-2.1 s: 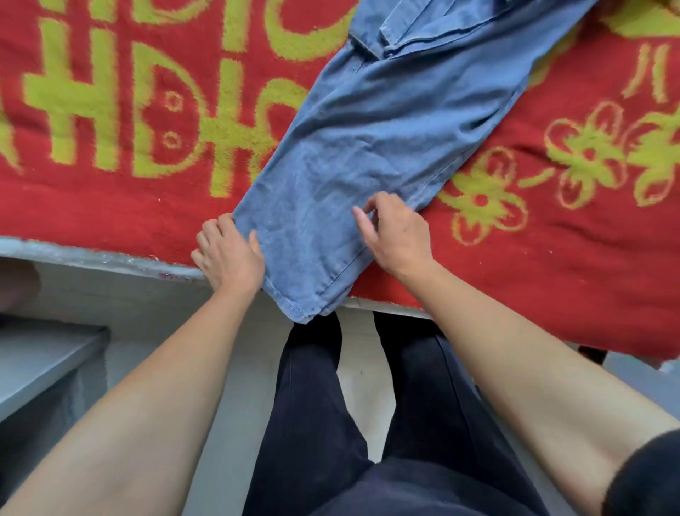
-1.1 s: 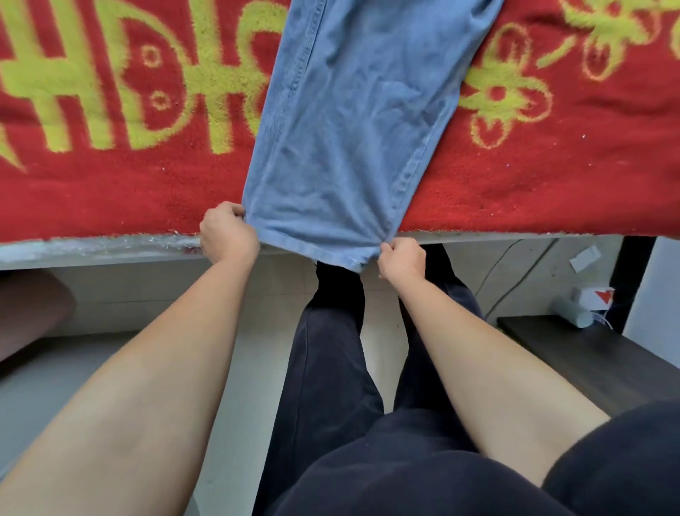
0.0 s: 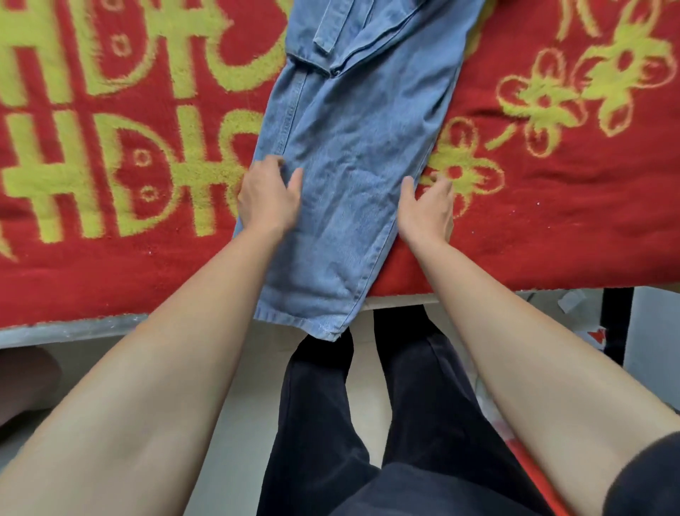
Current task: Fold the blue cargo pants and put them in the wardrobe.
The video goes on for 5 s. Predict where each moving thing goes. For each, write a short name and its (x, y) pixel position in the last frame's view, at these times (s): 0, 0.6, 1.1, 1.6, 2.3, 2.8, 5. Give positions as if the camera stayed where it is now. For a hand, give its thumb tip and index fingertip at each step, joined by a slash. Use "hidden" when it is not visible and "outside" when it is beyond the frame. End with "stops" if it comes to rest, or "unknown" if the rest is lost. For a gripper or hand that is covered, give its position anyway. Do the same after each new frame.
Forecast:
blue denim cargo pants: (356, 133) (393, 60) (401, 34) outside outside outside outside
left hand: (298, 166)/(283, 166) (328, 74)/(310, 75) (358, 26)/(346, 38) outside/(331, 7) outside outside outside
right hand: (412, 175)/(432, 177) (465, 68)/(455, 71) outside outside outside outside outside

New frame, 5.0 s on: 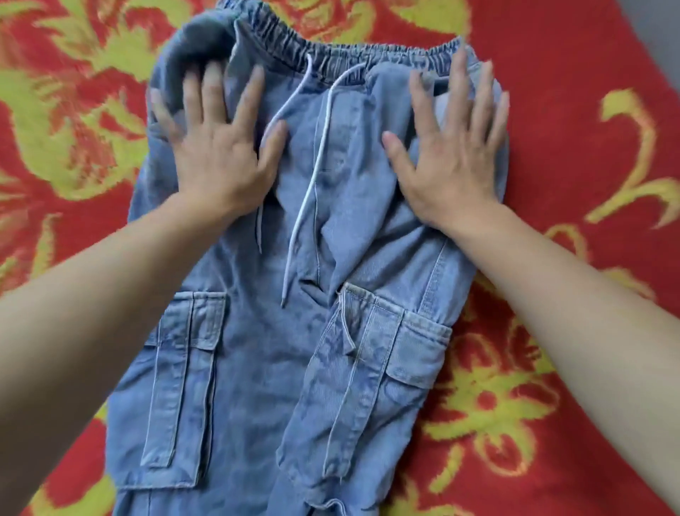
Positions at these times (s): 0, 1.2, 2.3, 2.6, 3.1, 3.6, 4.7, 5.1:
blue denim cargo pants: (303, 282) (272, 320) (202, 379) (204, 425) (198, 488) (202, 503) hidden outside
left hand: (272, 117)/(245, 66) (431, 347)/(418, 351) (84, 397)/(98, 431) outside outside outside outside outside
right hand: (396, 126)/(426, 66) (504, 137)/(500, 140) (227, 279)/(244, 215) (160, 472)/(150, 412) outside/(149, 495) outside outside outside

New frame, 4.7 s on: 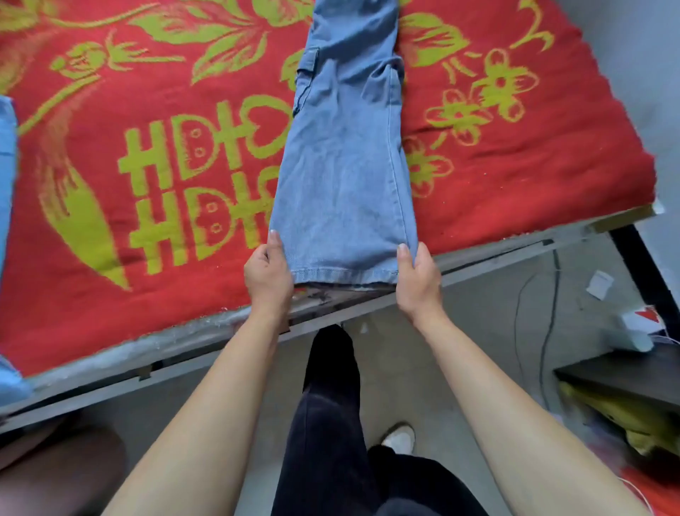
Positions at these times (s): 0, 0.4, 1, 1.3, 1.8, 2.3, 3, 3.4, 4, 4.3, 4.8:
blue denim cargo pants: (347, 133) (376, 242) (381, 222) (373, 189) (366, 196) (364, 177) (367, 137) (368, 144) stops
left hand: (276, 235)/(280, 268) (319, 393)/(316, 415) (321, 361)/(317, 353) (330, 248)/(332, 248) (329, 204)/(312, 209) (330, 207)/(330, 205) (348, 23)/(340, 40) (342, 41)/(333, 58) (345, 31)/(317, 32) (363, 118)/(354, 95) (359, 110)/(341, 98)
right hand: (404, 248)/(402, 265) (430, 382)/(422, 386) (443, 353)/(440, 340) (420, 254)/(415, 243) (408, 207)/(415, 218) (389, 214)/(392, 209) (399, 45)/(397, 60) (413, 43)/(412, 57) (390, 71)/(394, 57) (389, 144)/(390, 124) (398, 144)/(415, 129)

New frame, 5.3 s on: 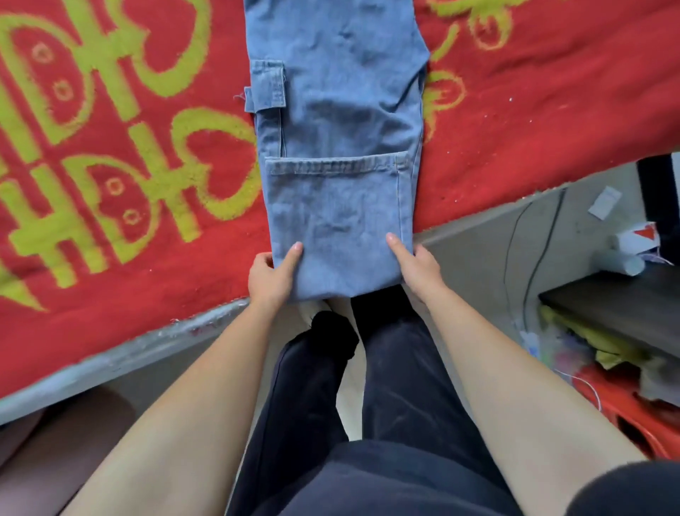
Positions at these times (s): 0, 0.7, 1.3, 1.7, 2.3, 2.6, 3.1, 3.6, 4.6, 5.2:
blue denim cargo pants: (338, 138) outside outside outside (329, 34) (328, 11) (329, 18) (327, 1) (314, 6) (329, 25)
left hand: (300, 245)/(287, 260) outside/(251, 28) (277, 54)/(263, 91) (283, 86)/(243, 38) (320, 87)/(283, 42) (336, 125)/(304, 68) (303, 178)/(318, 100) (266, 41)/(261, 9) outside outside
right hand: (387, 237)/(393, 250) outside/(444, 17) (400, 93)/(405, 51) (404, 94)/(405, 46) (350, 80)/(368, 27) (351, 131)/(362, 59) (386, 160)/(358, 101) (404, 7)/outside (330, 7)/outside outside

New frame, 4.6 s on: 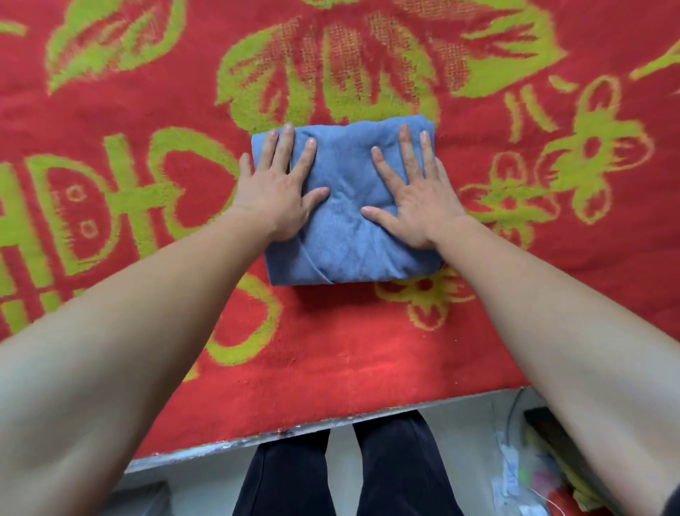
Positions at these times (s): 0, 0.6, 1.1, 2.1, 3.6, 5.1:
blue denim cargo pants: (348, 202) (360, 218) (353, 266) (337, 320) hidden outside
left hand: (324, 186)/(306, 138) (347, 188)/(333, 137) (324, 242)/(333, 226) (293, 346)/(302, 328) unknown
right hand: (364, 208)/(377, 149) (379, 179)/(378, 136) (394, 255)/(390, 184) (412, 341)/(390, 308) unknown

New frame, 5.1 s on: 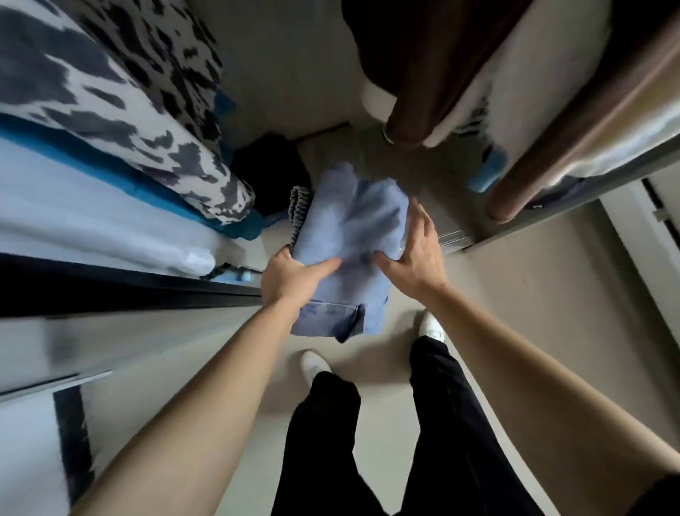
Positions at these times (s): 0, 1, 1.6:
blue denim cargo pants: (348, 250) (346, 151) (333, 156)
left hand: (343, 253)/(309, 261) (329, 165)/(329, 162) (325, 170)/(320, 155)
right hand: (374, 253)/(414, 206) (368, 157)/(366, 157) (346, 172)/(349, 152)

